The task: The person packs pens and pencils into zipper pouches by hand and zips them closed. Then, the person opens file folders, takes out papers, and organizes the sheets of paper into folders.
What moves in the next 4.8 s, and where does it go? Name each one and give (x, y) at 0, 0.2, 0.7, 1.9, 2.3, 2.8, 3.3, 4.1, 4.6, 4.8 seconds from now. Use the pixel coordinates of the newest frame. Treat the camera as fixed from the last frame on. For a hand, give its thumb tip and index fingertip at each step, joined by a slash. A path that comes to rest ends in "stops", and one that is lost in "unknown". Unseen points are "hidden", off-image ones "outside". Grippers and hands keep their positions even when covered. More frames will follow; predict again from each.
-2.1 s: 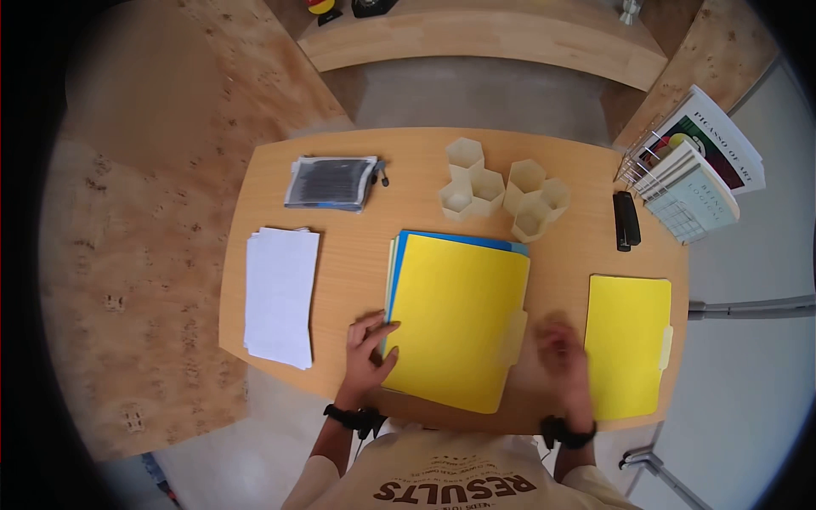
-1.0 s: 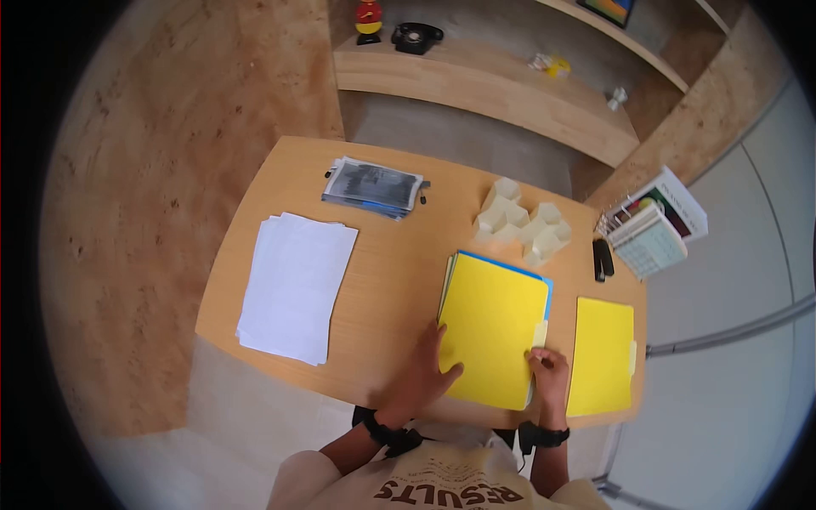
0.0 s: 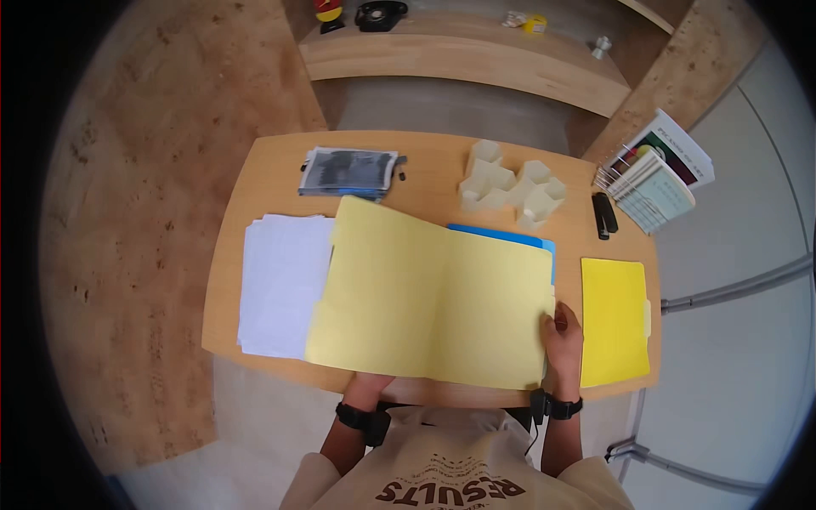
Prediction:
yellow file folder: (442, 303) (443, 300) (462, 304) (450, 298) stops
white paper sheet: (283, 286) (283, 286) (283, 286) (296, 276) (447, 307) (516, 319) (523, 312) (517, 308) stops
left hand: (366, 329)/(392, 318) (378, 314)/(405, 306) (328, 329)/(355, 319) (310, 321)/(310, 309) (480, 365)/(487, 347) (451, 346)/(452, 320) (466, 344)/(459, 306) (462, 347)/(457, 309) unknown
right hand: (550, 316)/(558, 306) (547, 319)/(550, 314) (566, 323)/(572, 320) (486, 332)/(488, 328) (501, 333)/(501, 322) (562, 342)/(564, 341) (517, 348)/(525, 319) unknown

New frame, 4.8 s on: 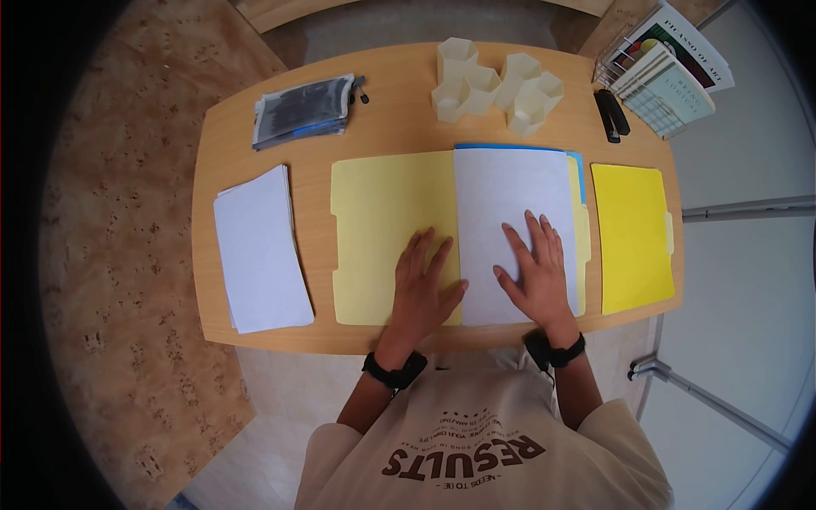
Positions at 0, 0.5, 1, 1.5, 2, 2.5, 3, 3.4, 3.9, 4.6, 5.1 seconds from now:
white paper sheet: (261, 250) (261, 250) (261, 250) (267, 245) (275, 235) (265, 230) (430, 265) (508, 242) (520, 233) stops
left hand: (463, 283)/(448, 240) (459, 283)/(443, 241) (303, 280)/(278, 263) (281, 289)/(280, 283) (278, 287)/(279, 289) (301, 294)/(297, 287) (434, 309)/(443, 297) (390, 288)/(398, 282) (456, 316)/(446, 279) (422, 298)/(406, 260) (308, 278)/(289, 266)
right hand: (501, 268)/(509, 227) (508, 266)/(519, 224) (529, 260)/(534, 234) (531, 263)/(532, 244) (516, 267)/(513, 259) (499, 279)/(496, 253) (498, 274)/(500, 262) (574, 250)/(569, 250) (580, 245)/(576, 246) (584, 252)/(598, 234) (569, 257)/(571, 236)

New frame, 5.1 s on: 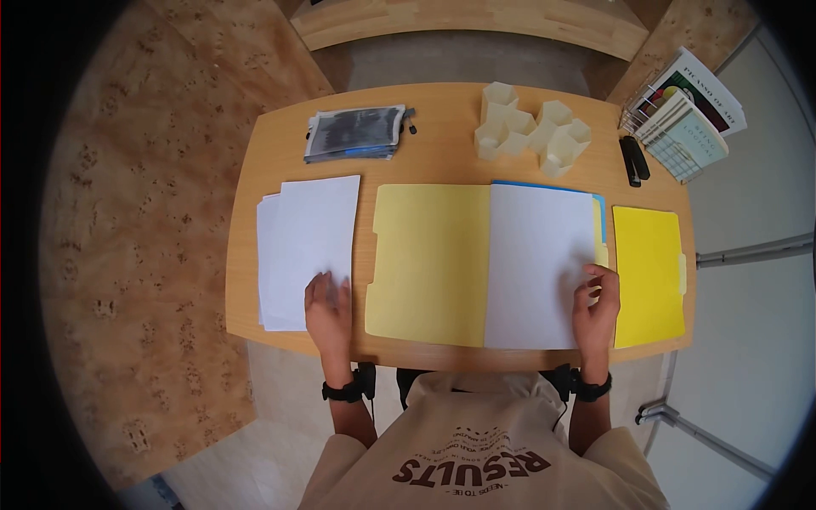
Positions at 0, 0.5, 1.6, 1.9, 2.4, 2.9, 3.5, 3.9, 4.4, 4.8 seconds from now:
white paper sheet: (315, 251) (315, 249) (544, 266) (543, 267) (542, 267) (544, 268) (544, 268) (544, 268) hidden hidden
white paper sheet: hidden hidden (300, 255) (300, 255) (300, 255) (300, 255) (382, 258) (481, 274) (545, 268) (544, 269)
left hand: (345, 286)/(328, 273) (354, 288)/(350, 285) (485, 346)/(488, 297) (488, 350)/(497, 303) (488, 349)/(496, 308) (341, 281)/(317, 263) (399, 299)/(397, 289) (469, 321)/(476, 305) (458, 315)/(463, 296) (477, 320)/(481, 294)
right hand: (587, 288)/(590, 270) (557, 295)/(554, 281) (596, 280)/(591, 279) (595, 280)/(593, 276) (595, 281)/(601, 265) (596, 285)/(595, 272) (533, 300)/(529, 286) (534, 295)/(536, 288) (596, 286)/(593, 284) (597, 286)/(595, 284)

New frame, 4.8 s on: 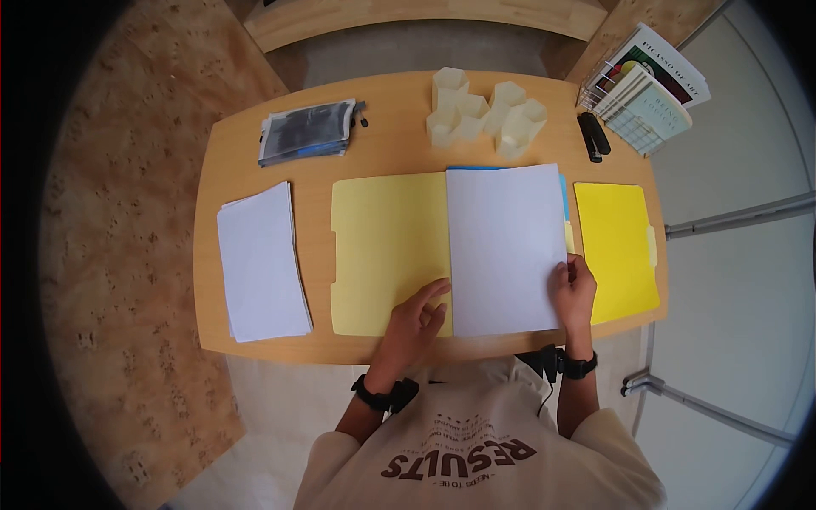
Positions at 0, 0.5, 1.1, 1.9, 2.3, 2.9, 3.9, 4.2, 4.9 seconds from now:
white paper sheet: (263, 263) (263, 263) (263, 263) (401, 256) (501, 254) (506, 248) (506, 250) stops
left hand: (443, 309)/(443, 282) (444, 309)/(447, 281) (303, 286)/(278, 272) (432, 310)/(434, 291) (354, 285)/(339, 263) (319, 277)/(314, 261) (325, 287)/(341, 249) (373, 293)/(389, 277) (391, 295)/(403, 280)
right hand: (563, 264)/(561, 262) (561, 264)/(560, 259) (573, 263)/(573, 254) (479, 291)/(472, 275) (551, 260)/(556, 255) (558, 251)/(566, 243) (554, 256)/(567, 247) (557, 249)/(567, 249) (566, 244)/(565, 251)

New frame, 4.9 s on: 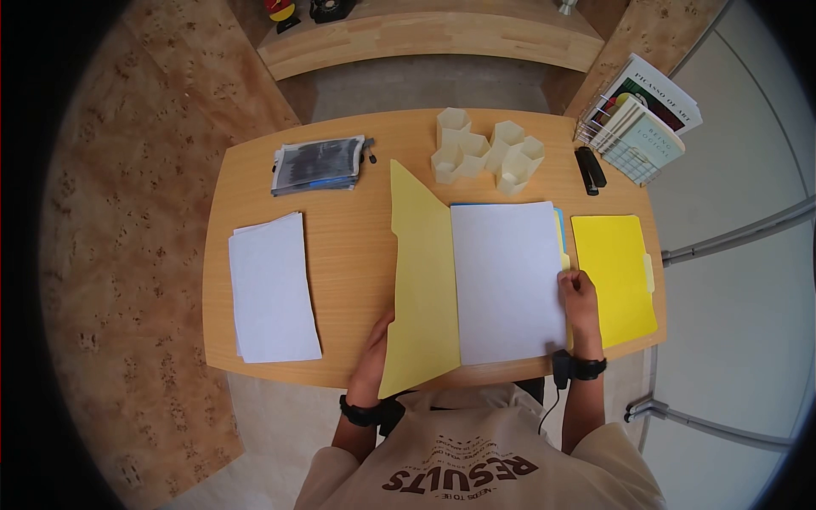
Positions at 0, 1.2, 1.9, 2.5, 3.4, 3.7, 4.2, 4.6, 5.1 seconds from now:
yellow file folder: (442, 283) (442, 283) (445, 283) (441, 281) (472, 278) (515, 284) (511, 283) (514, 286) (538, 281)
left hand: (396, 323)/(408, 310) (406, 328)/(415, 307) (425, 291)/(430, 268) (429, 270)/(420, 240) (457, 241)/(449, 214) (467, 304)/(458, 272) (463, 315)/(452, 287) (457, 298)/(457, 283) (493, 319)/(492, 298)
right hand: (563, 275)/(563, 281) (560, 279)/(558, 277) (560, 279)/(558, 276) (559, 281)/(558, 279) (561, 279)/(558, 279) (569, 277)/(559, 279) (562, 283)/(557, 278) (562, 282)/(558, 276) (593, 295)/(595, 280)

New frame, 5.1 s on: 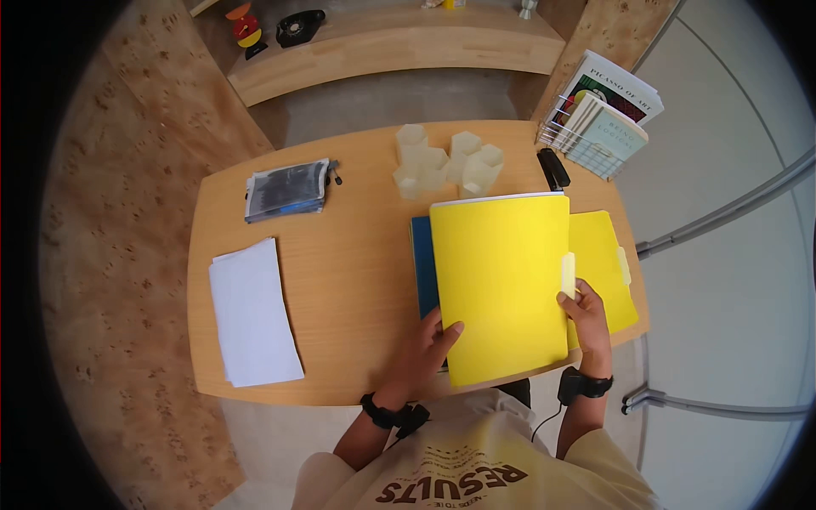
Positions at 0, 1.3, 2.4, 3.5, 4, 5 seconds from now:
yellow file folder: (504, 286) (588, 277) stops
blue file folder: (425, 265) (425, 265) (448, 293) (327, 302) stops
white paper sheet: (254, 312) (254, 312) (254, 312) (254, 312) (320, 314) (473, 285)
left hand: (461, 326)/(460, 306) (472, 365)/(476, 330) (435, 348)/(434, 344) (281, 345)/(269, 334) (356, 356)/(355, 344) (285, 337)/(269, 321)
right hand: (562, 294)/(563, 279) (626, 277)/(630, 269) (516, 316)/(507, 308) (508, 318)/(501, 313) (395, 336)/(389, 332) (523, 286)/(524, 286)

